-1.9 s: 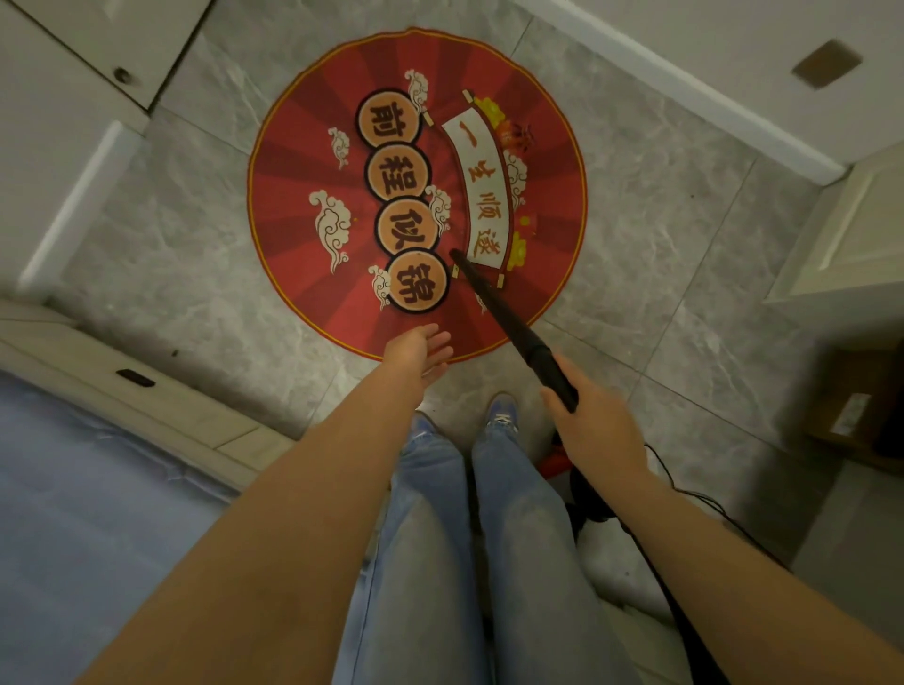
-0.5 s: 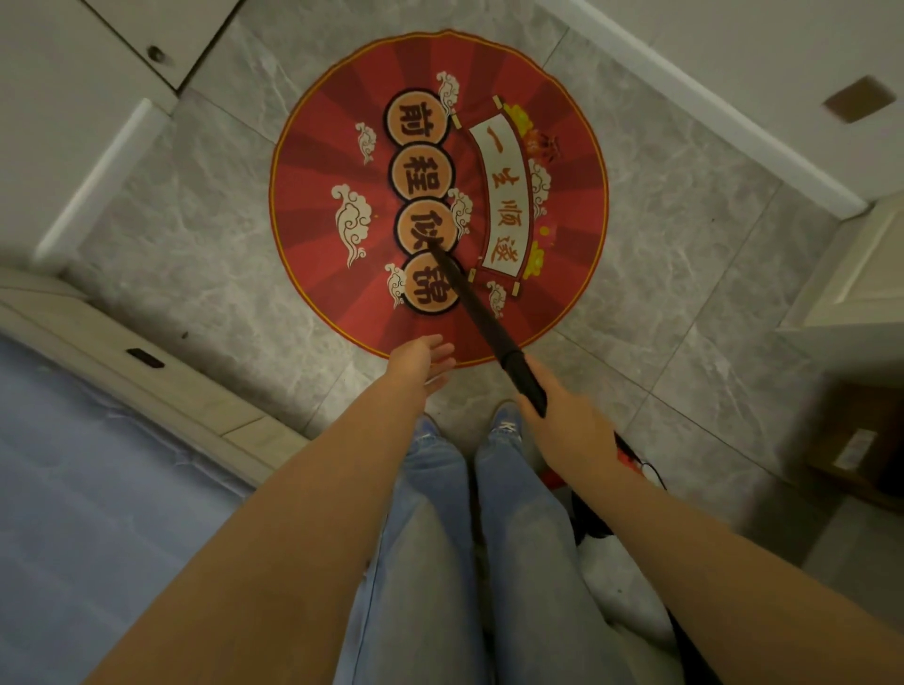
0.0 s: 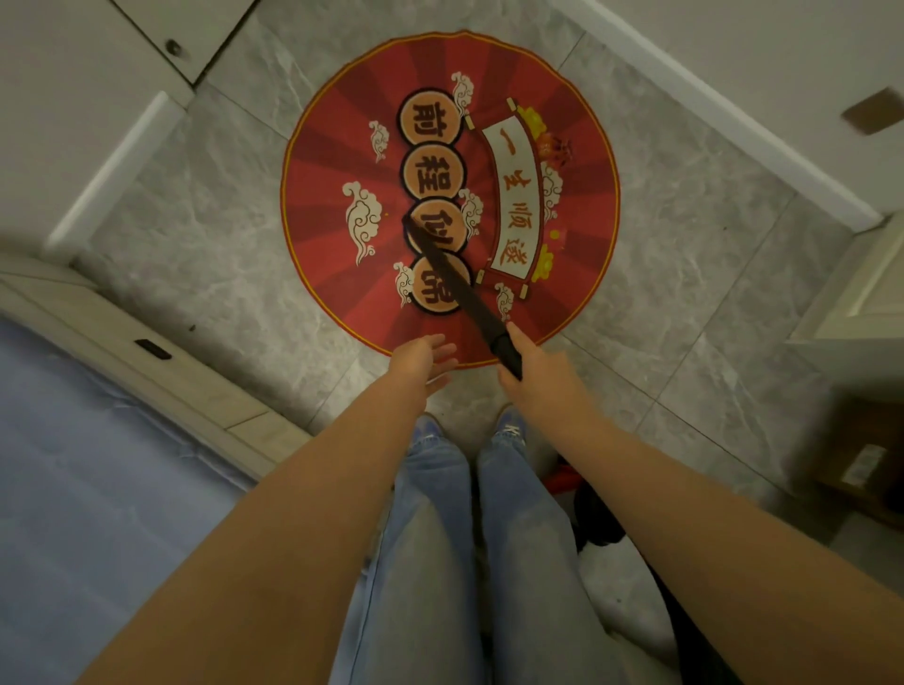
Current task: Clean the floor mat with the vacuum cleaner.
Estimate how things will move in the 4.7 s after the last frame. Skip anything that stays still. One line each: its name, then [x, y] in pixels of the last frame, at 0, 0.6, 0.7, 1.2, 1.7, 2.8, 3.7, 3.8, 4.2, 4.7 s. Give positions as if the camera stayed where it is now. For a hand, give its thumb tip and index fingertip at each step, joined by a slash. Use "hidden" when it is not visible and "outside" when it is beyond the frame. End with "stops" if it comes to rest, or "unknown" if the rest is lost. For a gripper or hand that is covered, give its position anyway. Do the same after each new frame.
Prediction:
black vacuum nozzle with hose: [480, 315] [428, 357] [408, 344] [407, 371] [555, 342] [597, 382] [640, 392] [656, 376] [667, 373] [672, 327]
left hand: [437, 342]/[449, 339] [381, 366]/[391, 356] [380, 365]/[392, 355] [395, 371]/[407, 369] [467, 368]/[473, 365] [527, 352]/[532, 351] [557, 362]/[557, 362] [568, 364]/[568, 364] [610, 385]/[608, 388] [584, 379]/[582, 381]
right hand: [497, 366]/[511, 318] [454, 407]/[456, 362] [438, 392]/[438, 348] [442, 419]/[442, 372] [592, 389]/[593, 351] [619, 441]/[628, 399] [650, 447]/[665, 406] [667, 430]/[682, 392] [669, 422]/[683, 386] [673, 374]/[689, 341]

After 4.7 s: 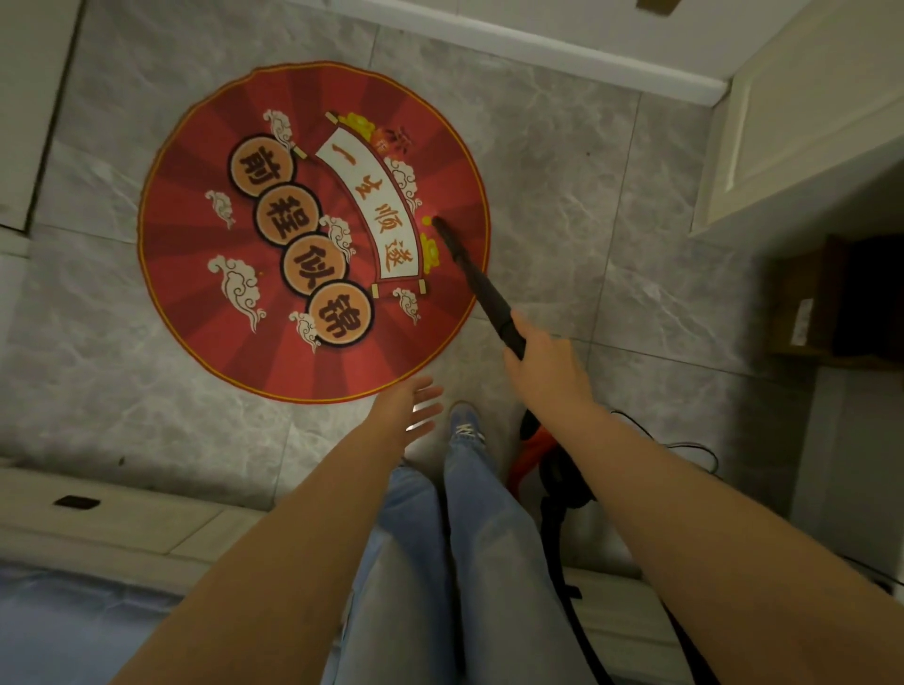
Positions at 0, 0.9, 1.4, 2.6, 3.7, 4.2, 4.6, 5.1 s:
black vacuum nozzle with hose: [490, 298] [482, 323] [446, 398] [298, 409] [221, 427] [206, 431] [209, 419] [349, 407]
left hand: [428, 383]/[438, 382] [406, 381]/[418, 379] [393, 412]/[406, 408] [265, 460]/[283, 449] [212, 487]/[234, 469] [215, 499]/[235, 480] [215, 476]/[237, 458] [248, 437]/[258, 432]
right hand: [506, 344]/[515, 304] [504, 371]/[507, 329] [474, 448]/[474, 399] [344, 438]/[328, 397] [267, 435]/[250, 398] [252, 449]/[237, 408] [255, 445]/[240, 404] [405, 445]/[394, 402]

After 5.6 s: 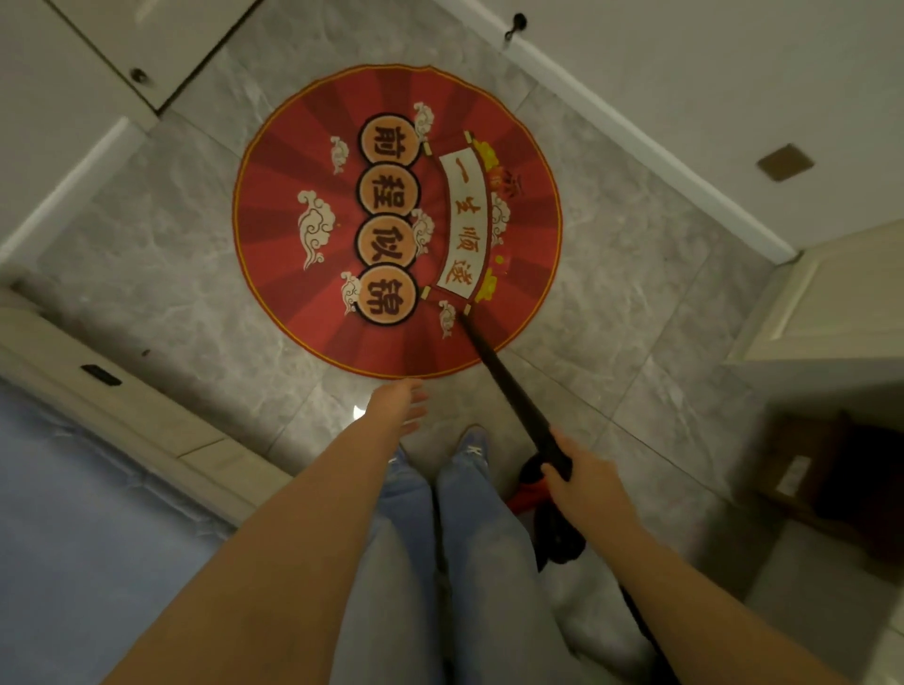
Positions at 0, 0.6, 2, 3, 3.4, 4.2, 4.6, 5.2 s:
black vacuum nozzle with hose: [524, 408] [489, 400] [556, 360] [201, 405] [136, 403] [194, 310] [243, 297] [329, 293]
left hand: [420, 386]/[427, 386] [454, 376]/[463, 379] [466, 371]/[475, 374] [221, 433]/[238, 425] [166, 437]/[186, 424] [219, 393]/[238, 384] [237, 373]/[263, 364] [280, 374]/[305, 371]
right hand: [544, 463]/[550, 421] [519, 445]/[516, 404] [574, 405]/[572, 372] [243, 428]/[230, 390] [183, 420]/[165, 386] [231, 339]/[226, 299] [285, 327]/[279, 290] [365, 334]/[362, 295]

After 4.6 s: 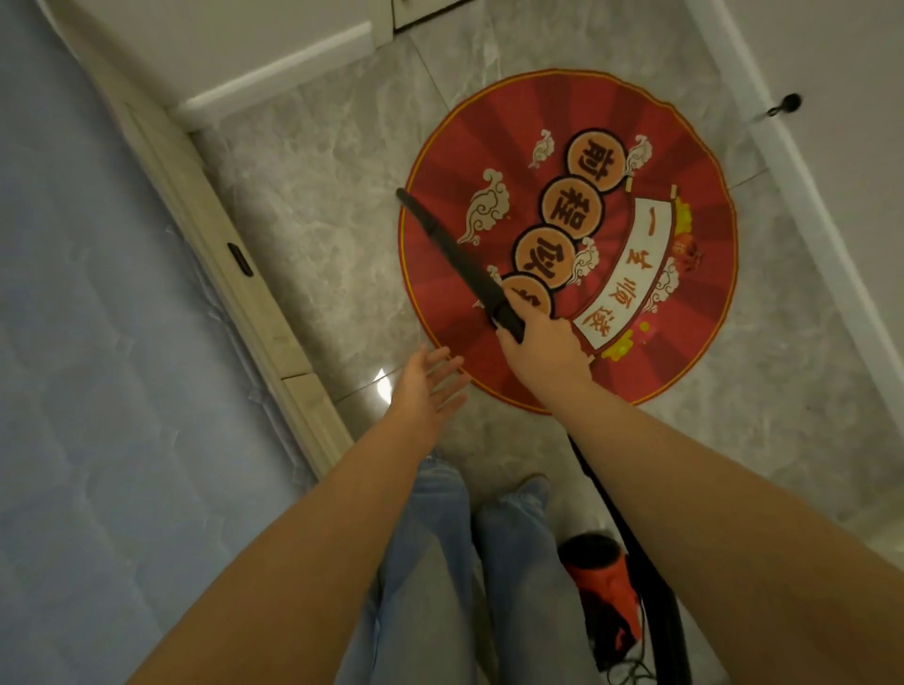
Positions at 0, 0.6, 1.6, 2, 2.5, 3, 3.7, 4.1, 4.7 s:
black vacuum nozzle with hose: [473, 275] [558, 313] [576, 484] [625, 550] [823, 615] outside outside outside outside
left hand: [429, 350]/[454, 352] [465, 371]/[486, 378] [514, 500]/[528, 489] [592, 536]/[593, 523] [736, 597]/[731, 587] [793, 564]/[775, 558] [841, 502]/[820, 500] [861, 417]/[839, 420] outside
right hand: [502, 328]/[511, 285] [576, 376]/[589, 331] [609, 550]/[603, 493] [665, 609]/[652, 556] [864, 682]/[842, 631] outside outside outside outside

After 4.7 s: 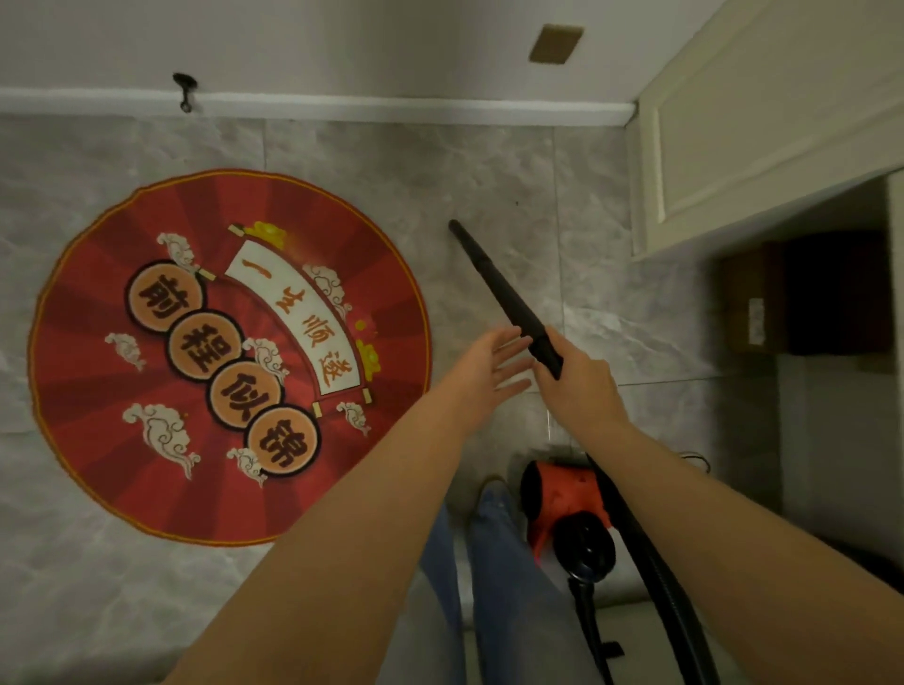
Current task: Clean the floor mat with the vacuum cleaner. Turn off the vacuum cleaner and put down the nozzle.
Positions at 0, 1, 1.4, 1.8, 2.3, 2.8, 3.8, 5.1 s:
black vacuum nozzle with hose: [517, 309] [526, 275] [441, 297] [368, 343] [298, 454] [345, 567] [443, 541] [519, 483]
left hand: [508, 330]/[526, 333] [454, 359]/[466, 360] [364, 403]/[375, 385] [320, 456]/[328, 433] [309, 507]/[317, 489] [351, 563]/[364, 552] [411, 632]/[420, 610] [553, 504]/[534, 471]
right hand: [534, 360]/[544, 323] [528, 326]/[546, 289] [457, 355]/[465, 312] [402, 401]/[401, 351] [347, 504]/[330, 452] [403, 583]/[375, 552] [516, 555]/[480, 519] [671, 598]/[676, 583]

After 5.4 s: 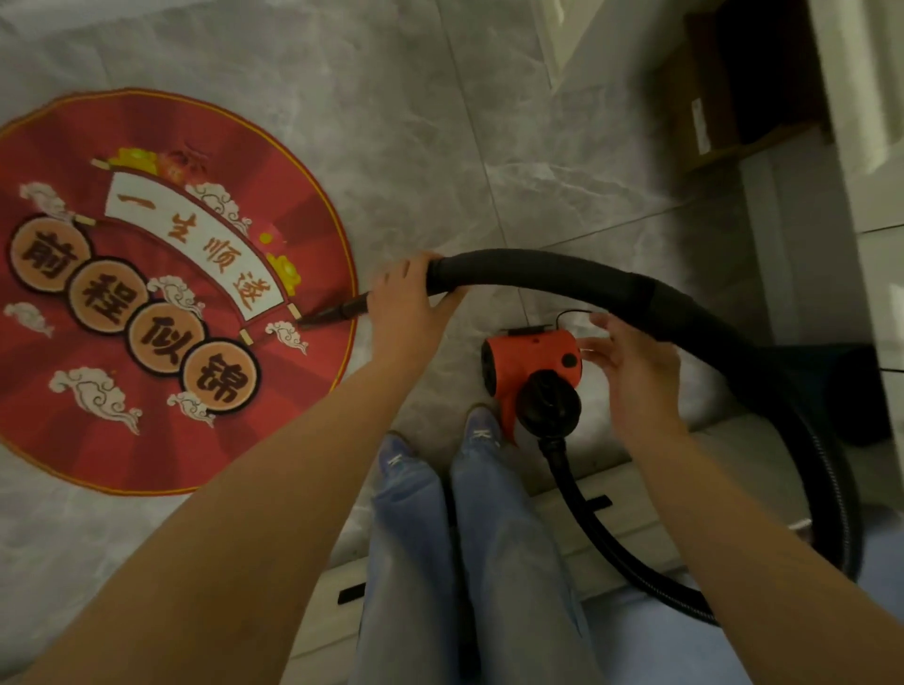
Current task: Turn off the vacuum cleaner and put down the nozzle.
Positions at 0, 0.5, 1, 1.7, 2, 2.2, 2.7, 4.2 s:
black vacuum nozzle with hose: [424, 277] [500, 299] [500, 304] [512, 304] [518, 306] [534, 303] [636, 286] [668, 266]
left hand: [462, 283]/[437, 263] [538, 303]/[540, 278] [523, 308]/[521, 292] [543, 305]/[539, 293] [550, 313]/[548, 297] [549, 317]/[550, 297] [557, 329]/[545, 293] [523, 297]/[515, 279]
right hand: [608, 328]/[597, 320] [585, 371]/[576, 358] [558, 367]/[566, 360] [568, 369]/[566, 363] [561, 350]/[568, 314] [569, 317]/[594, 280] [692, 270]/[710, 255] [746, 221]/[774, 241]

